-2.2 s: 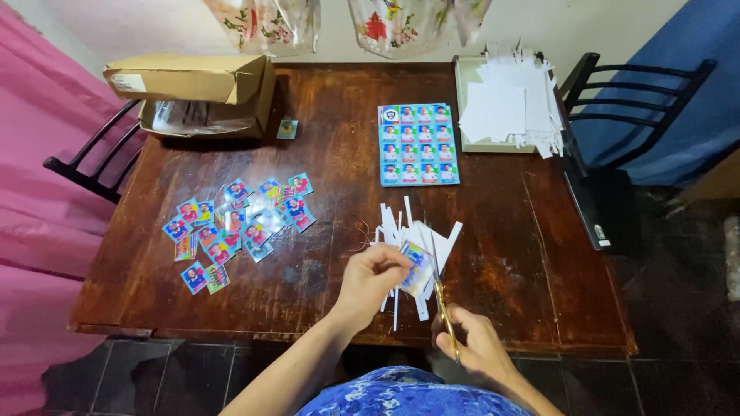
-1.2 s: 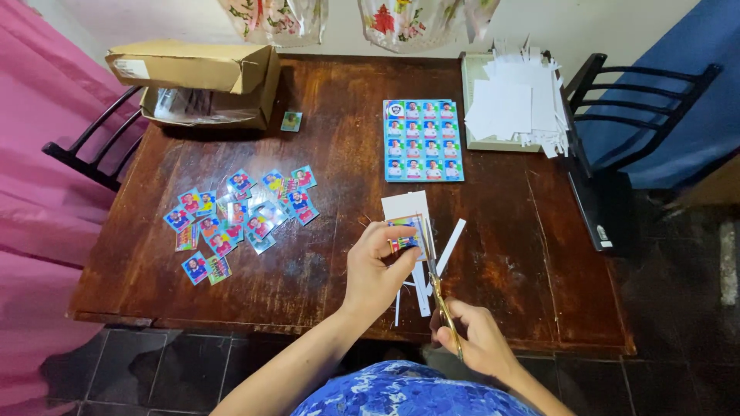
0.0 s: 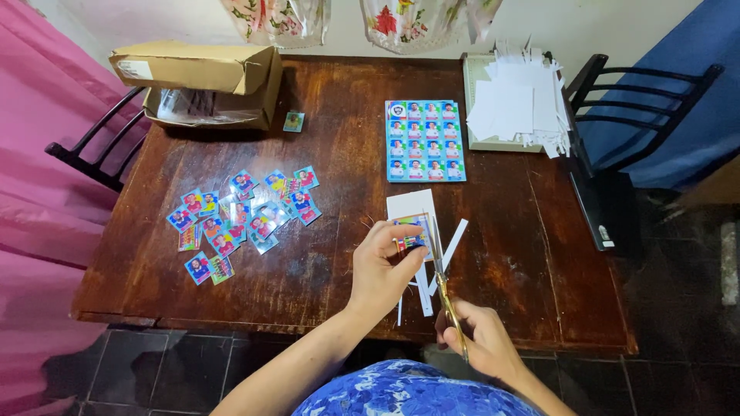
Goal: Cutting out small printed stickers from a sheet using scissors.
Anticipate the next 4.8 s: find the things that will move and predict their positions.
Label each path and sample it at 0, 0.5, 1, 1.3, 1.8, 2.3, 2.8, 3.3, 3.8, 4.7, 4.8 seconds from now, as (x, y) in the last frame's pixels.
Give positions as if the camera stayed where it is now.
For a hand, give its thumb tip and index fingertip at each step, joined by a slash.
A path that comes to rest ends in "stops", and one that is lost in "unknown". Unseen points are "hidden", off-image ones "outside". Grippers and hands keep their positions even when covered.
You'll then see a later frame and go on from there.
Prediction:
white paper offcut: (410, 203) (412, 204) (414, 205) (414, 207) (439, 216) (441, 237) (443, 241) (445, 243) (442, 241) hidden hidden
left hand: (423, 252)/(420, 235) (424, 251)/(421, 235) (426, 253)/(423, 237) (426, 255)/(423, 238) (418, 258)/(424, 240) (408, 260)/(417, 249) (410, 267)/(423, 250) (411, 266)/(423, 251) (409, 266)/(424, 249) (411, 244)/(415, 234) (413, 243)/(416, 233)
right hand: (443, 333)/(446, 332) (439, 331)/(447, 334) (438, 331)/(450, 337) (439, 332)/(449, 337) (452, 336)/(457, 338) (464, 343)/(466, 349) (458, 342)/(464, 347) (460, 340)/(465, 348) (449, 341)/(462, 346) (437, 333)/(442, 329) (435, 336)/(441, 330)

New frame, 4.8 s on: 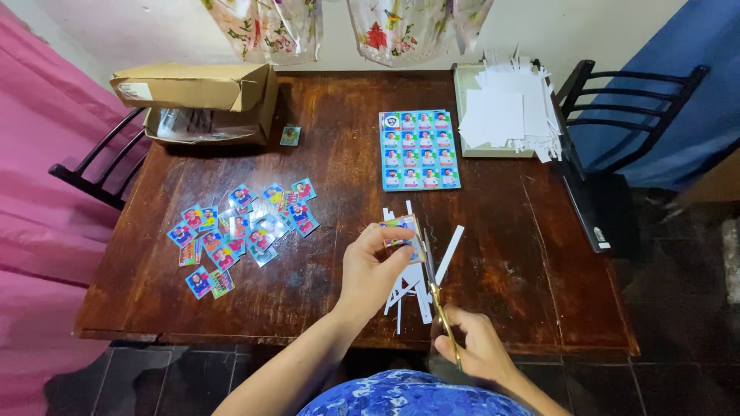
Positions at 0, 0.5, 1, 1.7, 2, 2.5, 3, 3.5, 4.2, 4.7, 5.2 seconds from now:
gold-handled scissors: (434, 289) (438, 286) (440, 287) (439, 286) (439, 287) (466, 264) (467, 241) (436, 277) (438, 278) (438, 279) (445, 273)
stack of team photo stickers: (400, 236) (406, 242) (408, 242) (406, 241) (406, 241) (415, 247) (417, 274) (404, 242) stops
left hand: (409, 250)/(412, 240) (416, 259)/(416, 243) (420, 260)/(420, 243) (417, 258)/(417, 242) (417, 259)/(418, 242) (408, 251)/(414, 239) (424, 277)/(428, 262) (415, 251)/(413, 226) stops
right hand: (434, 342)/(440, 336) (443, 341)/(447, 336) (445, 345)/(453, 339) (438, 337)/(454, 341) (436, 338)/(452, 341) (444, 306)/(451, 309) (439, 286)/(443, 284) (440, 330)/(439, 331) (439, 331)/(443, 332) (434, 329)/(446, 335) (440, 317)/(451, 325)

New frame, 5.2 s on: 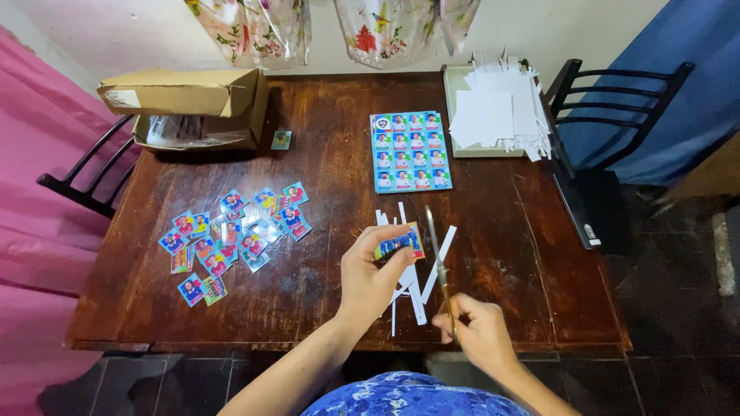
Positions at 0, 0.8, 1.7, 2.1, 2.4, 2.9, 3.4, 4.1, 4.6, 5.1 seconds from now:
gold-handled scissors: (442, 273) (551, 302) (507, 288) stops
stack of yellow-shirt player stickers: (281, 140) (281, 140) (281, 140) (294, 130) (290, 138) (267, 187) (242, 272) (208, 291) (209, 291) (172, 310)
left hand: (410, 253)/(407, 230) (245, 253)/(229, 234) (288, 168)/(280, 155) (298, 146)/(288, 140) (293, 151)/(280, 143) (272, 193)/(293, 196) (283, 286)/(280, 281) (238, 294)/(246, 290) (231, 302)/(242, 299) (195, 318)/(207, 317)
right hand: (438, 317)/(449, 325) (549, 329)/(548, 330) (466, 334)/(480, 318) (468, 351)/(482, 336) (458, 346)/(472, 331) (455, 328)/(473, 313) (278, 274)/(285, 271) (291, 239)/(300, 225) (250, 288)/(256, 285) (260, 268)/(266, 265)

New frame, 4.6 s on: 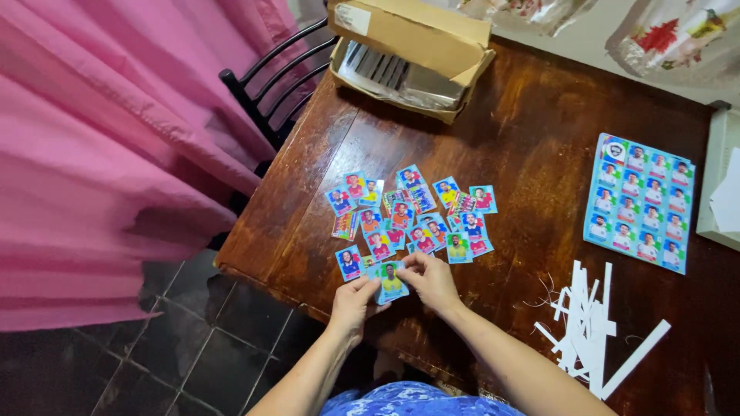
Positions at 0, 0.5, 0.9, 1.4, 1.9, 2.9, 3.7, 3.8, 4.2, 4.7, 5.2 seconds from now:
stack of yellow-shirt player stickers: (391, 281) (340, 276) (343, 269) (345, 268) (349, 264) (360, 254) (259, 248) (281, 257) (321, 274) (316, 273) (350, 251)
yellow-shirt player sticker: hidden hidden hidden hidden hidden hidden (377, 240) (380, 244) (371, 277) stops
yellow-shirt player sticker: hidden hidden hidden hidden hidden hidden hidden hidden hidden (382, 254) (413, 189)
left hand: (377, 279)/(386, 279) (332, 275)/(339, 276) (333, 270)/(341, 271) (336, 267)/(342, 268) (340, 265)/(348, 265) (347, 254)/(351, 257) (252, 247)/(246, 252) (270, 254)/(270, 256) (315, 273)/(316, 278) (302, 276)/(307, 276) (335, 255)/(338, 256)
right hand: (398, 272)/(403, 270) (406, 250)/(412, 249) (432, 235)/(434, 224) (430, 248)/(435, 231) (456, 202)/(468, 189) (384, 248)/(385, 245) (388, 240)/(392, 235) (393, 244)/(396, 241) (380, 274)/(383, 275) (394, 251)/(397, 251) (374, 255)/(388, 245)

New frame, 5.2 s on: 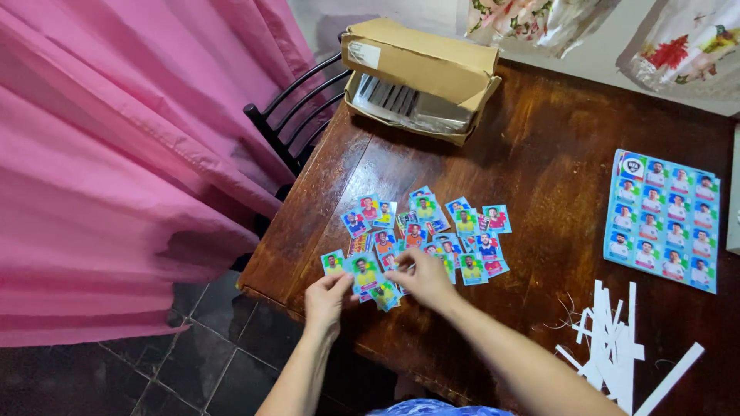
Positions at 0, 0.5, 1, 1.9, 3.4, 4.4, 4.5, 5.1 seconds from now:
stack of yellow-shirt player stickers: (364, 272) (352, 264) (371, 269) (356, 269) (389, 281) (344, 264) (334, 254) (327, 223)
left hand: (349, 276)/(353, 276) (342, 267)/(345, 268) (357, 276)/(364, 276) (340, 273)/(344, 276) (374, 282)/(379, 286) (336, 265)/(337, 268) (325, 255)/(320, 252) (315, 223)/(308, 221)
right hand: (388, 275)/(401, 265) (392, 239)/(396, 230) (380, 273)/(385, 268) (417, 246)/(422, 241) (419, 279)/(422, 277) (421, 267)/(425, 260) (422, 253)/(429, 242) (452, 328)/(458, 317)

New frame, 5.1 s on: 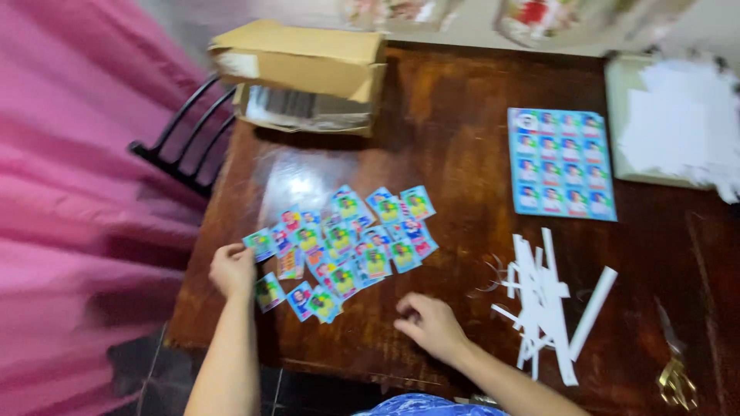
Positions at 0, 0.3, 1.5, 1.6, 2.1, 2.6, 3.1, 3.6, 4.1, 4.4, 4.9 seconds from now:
bunch of white paper strips: (538, 297) (538, 297) (544, 302) (542, 302) (542, 304) (557, 306) (546, 300) (543, 306) (554, 298) (621, 274) outside
left hand: (248, 247)/(240, 247) (328, 267)/(325, 258) (526, 365)/(523, 330) (526, 362)/(524, 332) (525, 351)/(522, 330) (527, 349)/(523, 331) (529, 361)/(530, 325) (537, 353)/(543, 321) (526, 337)/(537, 326) (525, 337)/(524, 311) (531, 344)/(519, 311)
right hand: (400, 322)/(404, 308) (580, 339)/(618, 328) (558, 294)/(557, 281) (556, 292)/(557, 285) (554, 295)/(558, 285) (561, 293)/(565, 288) (584, 295)/(579, 290) (540, 293)/(538, 291) (539, 291)/(533, 293) (605, 261)/(592, 259) outside/(733, 123)

